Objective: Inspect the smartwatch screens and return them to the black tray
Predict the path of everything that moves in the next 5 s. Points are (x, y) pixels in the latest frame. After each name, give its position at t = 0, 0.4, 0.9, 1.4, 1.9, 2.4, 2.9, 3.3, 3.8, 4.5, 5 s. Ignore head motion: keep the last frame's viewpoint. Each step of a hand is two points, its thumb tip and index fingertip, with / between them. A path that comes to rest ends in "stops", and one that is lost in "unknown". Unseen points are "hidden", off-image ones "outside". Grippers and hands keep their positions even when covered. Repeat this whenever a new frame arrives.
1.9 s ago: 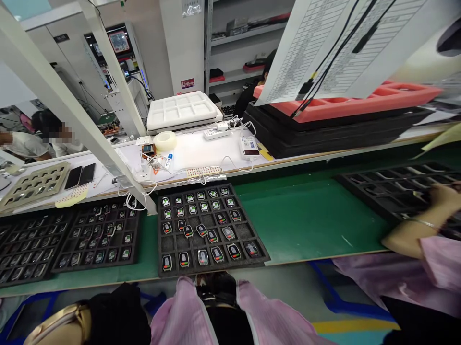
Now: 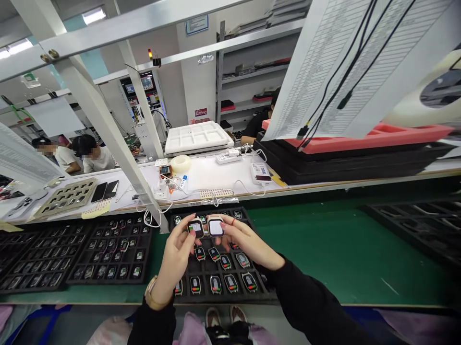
light-cased smartwatch: (195, 228) (222, 225) (245, 224) (239, 216) (223, 219) (220, 218) (220, 216) (217, 217) (207, 229) (196, 252) (197, 255)
rose-gold smartwatch: (215, 227) (237, 221) (251, 223) (248, 219) (240, 224) (242, 224) (238, 221) (236, 222) (245, 227) (263, 237) (261, 237)
left hand: (195, 230)/(193, 216) (216, 228)/(209, 208) (231, 229)/(221, 208) (228, 226)/(218, 208) (219, 229)/(206, 210) (218, 227)/(204, 210) (217, 227)/(207, 210) (213, 224)/(206, 213) (207, 240)/(198, 223) (198, 258)/(194, 248) (198, 265)/(195, 252)
right hand: (219, 222)/(207, 219) (232, 228)/(225, 214) (248, 218)/(236, 218) (244, 218)/(235, 215) (236, 215)/(228, 219) (236, 219)/(229, 220) (232, 221)/(227, 217) (234, 226)/(227, 216) (241, 232)/(235, 222) (258, 243)/(253, 230) (257, 241)/(252, 230)

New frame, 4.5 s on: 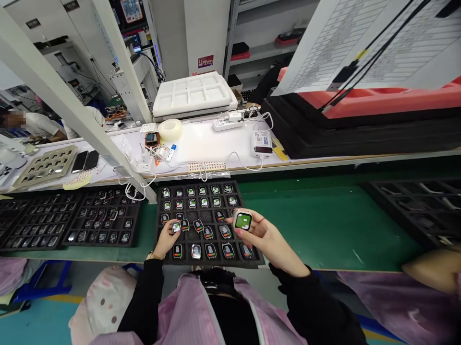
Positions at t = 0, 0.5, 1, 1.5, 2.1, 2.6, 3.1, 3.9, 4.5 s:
rose-gold smartwatch: (243, 220) (241, 220) (237, 219) (239, 219) (241, 222) (243, 224) (248, 226) (246, 224) (273, 183)
left hand: (180, 230)/(178, 221) (180, 236)/(179, 224) (180, 240)/(180, 227) (179, 238)/(173, 222) (170, 231)/(166, 229) (169, 232)/(166, 230) unknown
right hand: (236, 228)/(235, 211) (236, 225)/(233, 211) (233, 222)/(229, 209) (238, 224)/(230, 210) (244, 227)/(233, 212) (247, 226)/(236, 214) (247, 218)/(238, 218) (244, 224)/(236, 214) (290, 177)/(261, 169)

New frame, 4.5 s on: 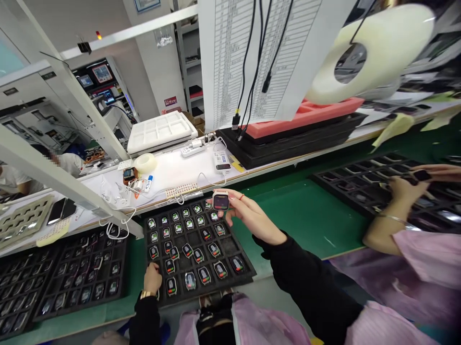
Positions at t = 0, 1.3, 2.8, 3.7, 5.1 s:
rose-gold smartwatch: (220, 201) (220, 195) (223, 202) (229, 245) (229, 247)
left hand: (162, 268)/(158, 267) (161, 268)/(158, 268) (162, 267)/(158, 267) (162, 267)/(158, 267) (159, 239)/(155, 232)
right hand: (227, 195)/(212, 191) (221, 202)/(208, 181) (226, 207)/(215, 192) (231, 250)/(225, 236) (212, 213)/(215, 214)

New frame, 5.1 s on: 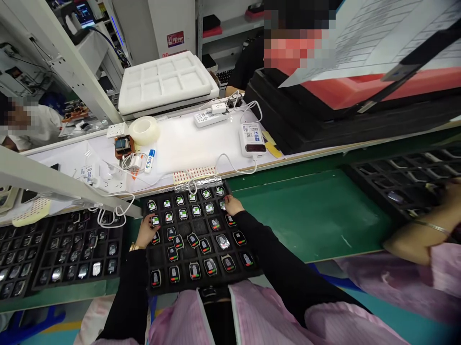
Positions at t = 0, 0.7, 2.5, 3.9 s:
purple smartwatch: (223, 204) (221, 213) (180, 336) (249, 315)
pale-cased smartwatch: (210, 207) (210, 207) (208, 211) (255, 269)
left hand: (159, 223)/(154, 215) (172, 231)/(166, 218) (188, 321)/(172, 288) (228, 287)/(223, 259)
right hand: (222, 199)/(224, 200) (220, 210)/(219, 207) (204, 204)/(205, 206) (254, 277)/(240, 254)

